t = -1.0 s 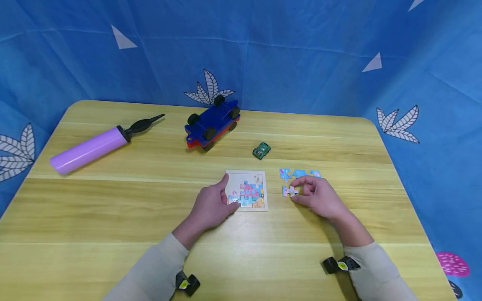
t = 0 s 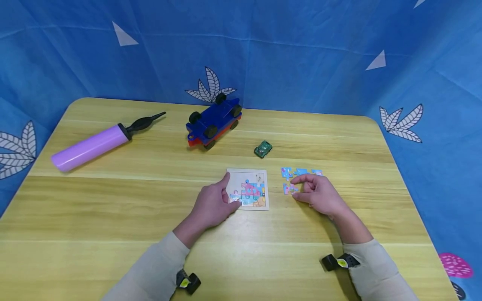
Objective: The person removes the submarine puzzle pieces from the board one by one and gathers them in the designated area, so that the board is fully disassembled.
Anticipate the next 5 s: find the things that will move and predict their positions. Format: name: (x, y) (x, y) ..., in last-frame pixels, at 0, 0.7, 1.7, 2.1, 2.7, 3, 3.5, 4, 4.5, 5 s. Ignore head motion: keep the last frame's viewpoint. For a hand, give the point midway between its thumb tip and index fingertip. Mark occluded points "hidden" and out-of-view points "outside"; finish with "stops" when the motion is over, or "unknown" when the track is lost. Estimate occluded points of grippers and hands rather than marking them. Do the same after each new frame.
right hand: (292, 189) (268, 189) (249, 190) (250, 190) (249, 190) (250, 190) (249, 191) (249, 191) (248, 190) (252, 189)

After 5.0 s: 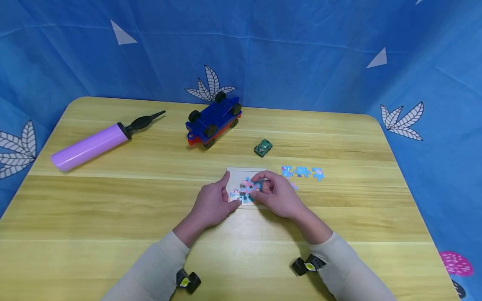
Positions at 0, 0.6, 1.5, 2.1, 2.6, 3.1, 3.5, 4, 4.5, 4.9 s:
pink puzzle center piece: (247, 186) (265, 193) (300, 192) (304, 190) stops
right hand: (252, 188) (271, 194) (304, 192) (309, 189) (308, 188) (307, 188) (299, 187) (274, 193) (263, 189) (262, 188)

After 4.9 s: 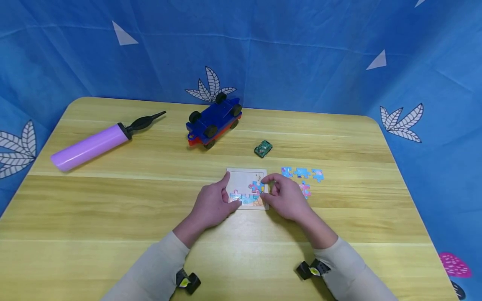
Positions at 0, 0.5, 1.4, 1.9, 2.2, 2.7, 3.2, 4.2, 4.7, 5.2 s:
blue and yellow puzzle edge piece: (257, 187) (254, 190) (267, 197) (286, 200) (299, 200) (318, 196) (321, 191) stops
right hand: (262, 189) (260, 190) (274, 198) (291, 202) (304, 202) (322, 198) (326, 192) (325, 190) (312, 190) (284, 192)

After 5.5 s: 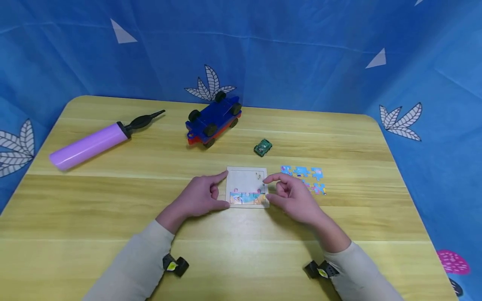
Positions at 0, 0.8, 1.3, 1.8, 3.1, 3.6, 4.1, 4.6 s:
right hand: (267, 190) (240, 195) (239, 196) (240, 197) (240, 200) (239, 199) (237, 199) (242, 198)

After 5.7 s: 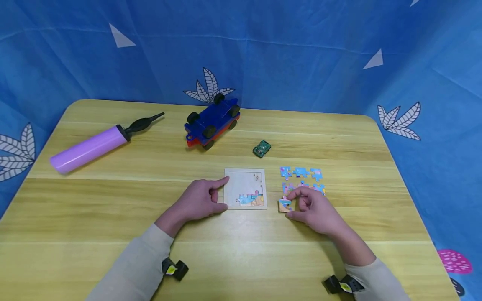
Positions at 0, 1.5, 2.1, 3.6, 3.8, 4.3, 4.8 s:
right hand: (288, 207) (279, 202) (255, 198) (251, 200) (251, 200) (250, 203) (255, 202)

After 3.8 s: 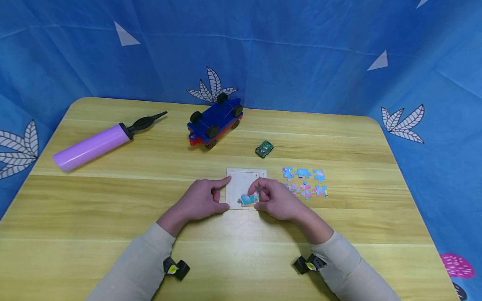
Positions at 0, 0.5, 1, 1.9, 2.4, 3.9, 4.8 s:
light blue puzzle edge piece: (248, 200) (247, 200) (252, 201) (294, 206) (306, 206) hidden (312, 205)
right hand: (253, 200) (252, 203) (257, 202) (298, 207) (311, 206) (288, 200) (261, 195)

